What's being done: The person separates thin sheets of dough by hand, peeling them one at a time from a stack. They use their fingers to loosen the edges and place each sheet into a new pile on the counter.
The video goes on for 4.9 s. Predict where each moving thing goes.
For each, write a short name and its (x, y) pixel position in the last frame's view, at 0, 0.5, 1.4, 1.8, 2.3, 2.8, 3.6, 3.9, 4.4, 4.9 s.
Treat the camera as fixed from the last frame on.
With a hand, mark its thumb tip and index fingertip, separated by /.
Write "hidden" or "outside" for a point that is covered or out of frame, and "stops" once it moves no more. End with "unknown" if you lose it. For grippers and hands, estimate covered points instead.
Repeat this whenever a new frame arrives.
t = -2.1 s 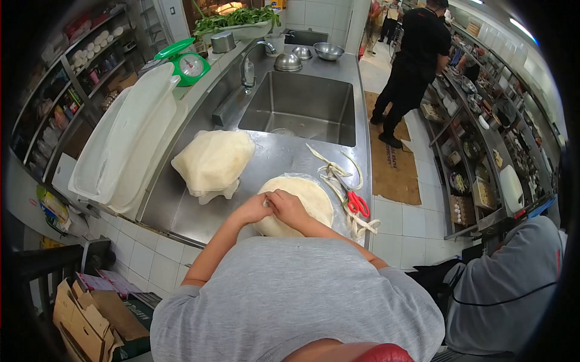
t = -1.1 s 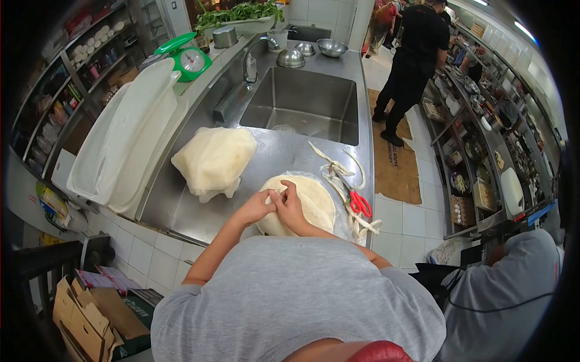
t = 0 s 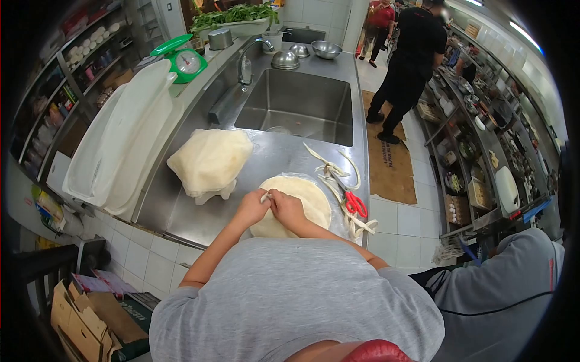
thin bunch of round dough sheets: (271, 222) (273, 221) (271, 220) (276, 220) (303, 195) (281, 215) (279, 213) (280, 219) stops
left hand: (269, 200)/(266, 192) (268, 202)/(266, 193) (264, 200)/(264, 196) (276, 196)/(277, 197) (280, 178)/(284, 181) (268, 206)/(266, 201) (266, 201)/(265, 196) (272, 199)/(270, 201) (273, 205)/(271, 197) (270, 207)/(268, 197)
right hand: (272, 200)/(271, 194) (274, 198)/(274, 195) (272, 202)/(269, 197) (273, 194)/(275, 195) (289, 174)/(289, 163) (272, 194)/(276, 193) (279, 193)/(284, 193) (275, 200)/(275, 196) stops

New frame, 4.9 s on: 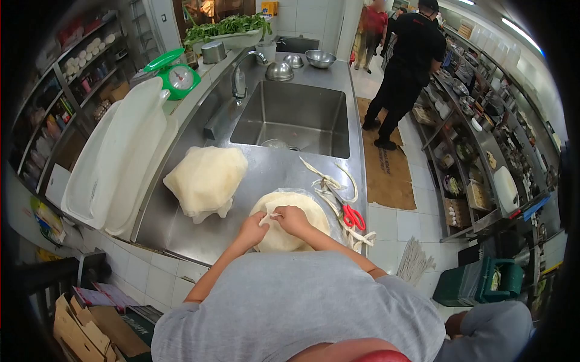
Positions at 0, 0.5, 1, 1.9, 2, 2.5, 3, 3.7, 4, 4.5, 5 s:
thin bunch of round dough sheets: (278, 235) (276, 233) (278, 231) (276, 235) (278, 235) (281, 221) (285, 231) (281, 238) stops
left hand: (267, 225)/(265, 214) (267, 213)/(265, 210) (264, 211)/(265, 215) (265, 213)/(264, 208) (263, 208)/(261, 204) (272, 192)/(269, 194) (278, 208)/(276, 196) (269, 222)/(270, 209) (272, 215)/(272, 205) (272, 219)/(274, 206) (270, 217)/(264, 207)
right hand: (272, 216)/(275, 214) (269, 211)/(271, 211) (266, 214)/(270, 203) (273, 211)/(275, 208) (274, 208)/(277, 204) (285, 190)/(288, 188) (283, 204)/(286, 203) (277, 213)/(278, 210) (272, 204)/(279, 199) (280, 210)/(282, 208) (278, 210)/(280, 211)

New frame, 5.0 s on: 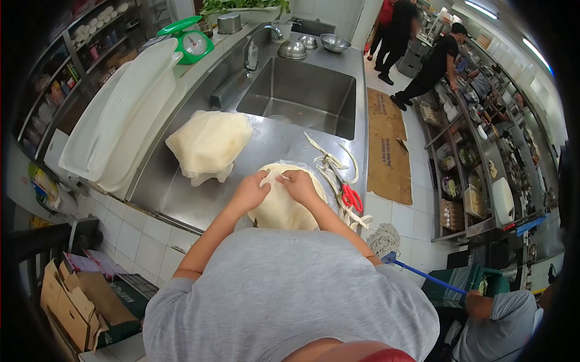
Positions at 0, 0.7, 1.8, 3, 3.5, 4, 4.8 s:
thin bunch of round dough sheets: (279, 204) (284, 190) (280, 199) (272, 188) (267, 174) (271, 193) (269, 192)
single translucent dough sheet: hidden hidden hidden (288, 173) (315, 167) (324, 150) (210, 139)
left hand: (270, 185)/(265, 175) (270, 173)/(271, 167) (271, 181)/(276, 173) (262, 169)/(266, 164) (245, 164)/(248, 157) (244, 192)/(243, 191) (248, 199)/(244, 191)
right hand: (279, 179)/(281, 181) (292, 166)/(296, 166) (281, 168)/(284, 170) (286, 168)/(287, 167) (333, 149)/(333, 150) (321, 122)/(317, 124) (233, 112)/(233, 107)

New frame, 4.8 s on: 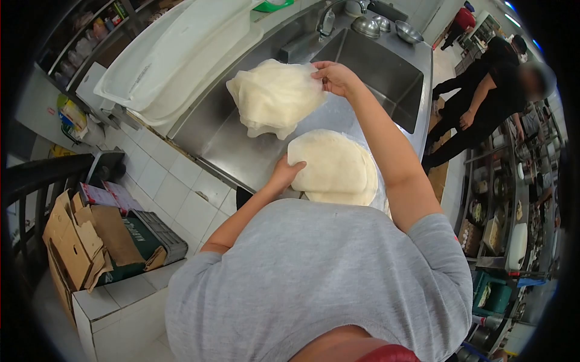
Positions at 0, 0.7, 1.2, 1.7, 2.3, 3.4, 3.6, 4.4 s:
thin bunch of round dough sheets: (327, 163) (339, 161) (344, 157) (340, 163) (339, 163) (347, 164) stops
left hand: (305, 164)/(300, 154) (337, 168)/(347, 145) (345, 160)/(358, 140) (310, 155)/(314, 148) (317, 167)/(316, 158) (349, 161)/(351, 158) (347, 156)/(350, 153) (349, 172)/(355, 152)
right hand: (311, 71)/(311, 67) (366, 141)/(346, 148) (364, 154)/(340, 161) (379, 163)/(378, 165) (374, 170)/(376, 170) (354, 157)/(350, 152) (352, 163)/(349, 149) (356, 162)/(353, 145)

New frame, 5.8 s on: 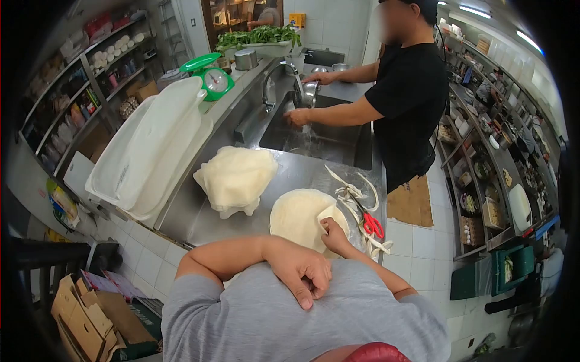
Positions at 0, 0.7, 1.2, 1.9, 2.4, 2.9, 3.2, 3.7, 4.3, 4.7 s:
left hand: (297, 310)/(319, 301) (276, 307)/(302, 303) (284, 282)/(306, 270) (80, 283)/(78, 287) (100, 267)/(100, 269) (129, 244)/(129, 241) (276, 222)/(276, 219) (299, 206)/(300, 208) (303, 216)/(302, 218) (304, 220)/(303, 220)
right hand: (324, 237)/(323, 223) (324, 236)/(325, 225) (324, 238)/(325, 227) (478, 209)/(476, 208) (438, 200)/(439, 202) (334, 208)/(338, 202) (328, 204)/(333, 201) (312, 222)/(316, 219) (307, 219)/(307, 216) (309, 217)/(310, 214)

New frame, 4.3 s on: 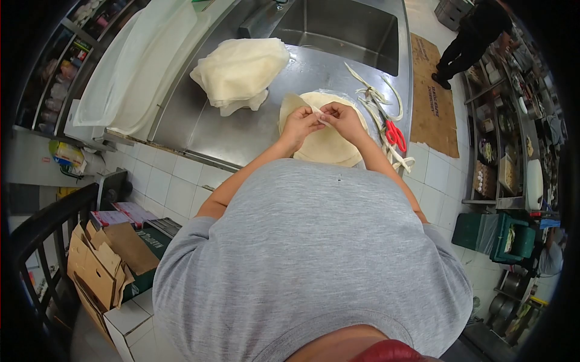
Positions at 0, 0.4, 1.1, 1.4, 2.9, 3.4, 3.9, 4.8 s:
left hand: (318, 112)/(317, 114) (319, 116)/(318, 117) (308, 118)/(310, 115) (306, 118)/(306, 112) (312, 120)/(314, 109) (308, 116)/(310, 108) (311, 118)/(312, 109) (300, 118)/(294, 114)
right hand: (322, 116)/(323, 113) (324, 114)/(326, 110) (318, 112)/(317, 111) (317, 114)/(315, 112) (318, 123)/(318, 114) (318, 118)/(318, 116) (317, 115)/(319, 114) (311, 119)/(315, 119)

